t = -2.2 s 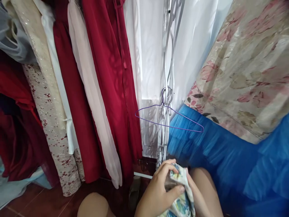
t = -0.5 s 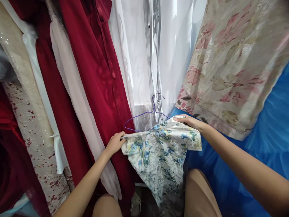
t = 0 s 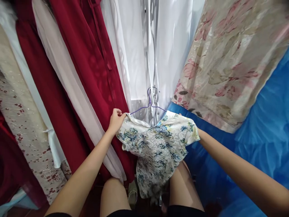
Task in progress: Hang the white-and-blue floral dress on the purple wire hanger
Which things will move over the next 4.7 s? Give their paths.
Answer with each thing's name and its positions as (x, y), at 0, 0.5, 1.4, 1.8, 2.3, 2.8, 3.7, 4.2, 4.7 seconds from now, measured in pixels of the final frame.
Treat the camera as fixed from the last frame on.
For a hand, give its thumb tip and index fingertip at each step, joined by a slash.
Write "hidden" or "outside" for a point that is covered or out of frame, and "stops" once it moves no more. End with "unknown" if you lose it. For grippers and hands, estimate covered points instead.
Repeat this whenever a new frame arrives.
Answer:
white-and-blue floral dress: (157, 148) (159, 145) (144, 149) (149, 152) (154, 153) (158, 154) (156, 148) (158, 157) (156, 139)
purple wire hanger: (150, 112) (144, 107) (165, 106) (160, 113) stops
left hand: (125, 114)/(123, 112) (132, 114)/(132, 114) unknown
right hand: (180, 113)/(175, 123) (195, 99)/(182, 105) (179, 130)/(182, 118) (180, 130)/(182, 116) (158, 165)/(162, 176) (167, 166)/(170, 181) (168, 114)/(166, 119) (163, 119)/(161, 127) (156, 137)/(156, 147)

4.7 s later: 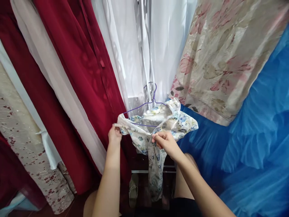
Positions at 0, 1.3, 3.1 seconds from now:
white-and-blue floral dress: (154, 136) (178, 194) (155, 149)
right hand: (153, 134)/(153, 143) (195, 180)/(195, 181) unknown

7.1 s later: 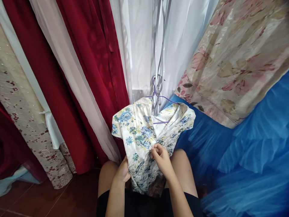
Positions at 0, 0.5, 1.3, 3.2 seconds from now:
white-and-blue floral dress: (147, 142) (148, 143) (151, 136) (175, 161)
left hand: (135, 154)/(134, 148) (130, 148)/(127, 144) (159, 164)/(163, 164) (173, 156)/(178, 163)
right hand: (151, 147)/(152, 151) (152, 151)/(155, 158) (155, 106)/(155, 111) (171, 152)/(170, 154)

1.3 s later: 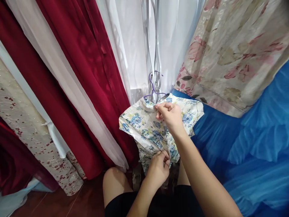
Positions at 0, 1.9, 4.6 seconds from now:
white-and-blue floral dress: (156, 136) (183, 159) (164, 148)
left hand: (167, 163)/(171, 163) (181, 155)/(187, 161) (142, 135)/(133, 143)
right hand: (156, 104)/(156, 110) (178, 150)/(177, 152) unknown

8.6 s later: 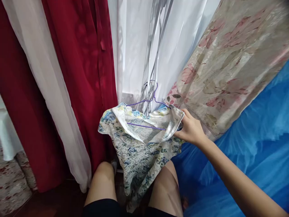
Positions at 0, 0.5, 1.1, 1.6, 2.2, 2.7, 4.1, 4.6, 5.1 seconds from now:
white-and-blue floral dress: (141, 148) (141, 152) (137, 148) (141, 140) (147, 141) (145, 139) (153, 147) (167, 172) (163, 190)
purple wire hanger: (151, 111) (162, 104) stops
right hand: (172, 128)/(172, 112) (168, 132)/(174, 115) (139, 147)/(141, 146) (141, 138)/(141, 143) (144, 157)/(145, 163) (157, 113)/(156, 116) (171, 142)/(172, 149) (167, 160)/(153, 162) (174, 189)/(171, 175)

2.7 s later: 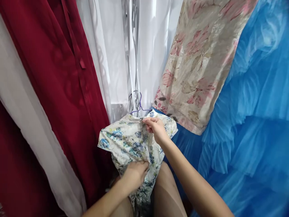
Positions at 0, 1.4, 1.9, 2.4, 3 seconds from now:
white-and-blue floral dress: (138, 148) (148, 154) (163, 178) (162, 198) (131, 153)
left hand: (143, 171)/(148, 166) (123, 153)/(122, 152) (159, 174)/(162, 173) (135, 202)/(133, 205) (112, 125)/(117, 121)
right hand: (144, 120)/(144, 123) (164, 145)/(166, 152) (162, 165)/(149, 170) (171, 194)/(167, 180) (145, 133)/(146, 137)

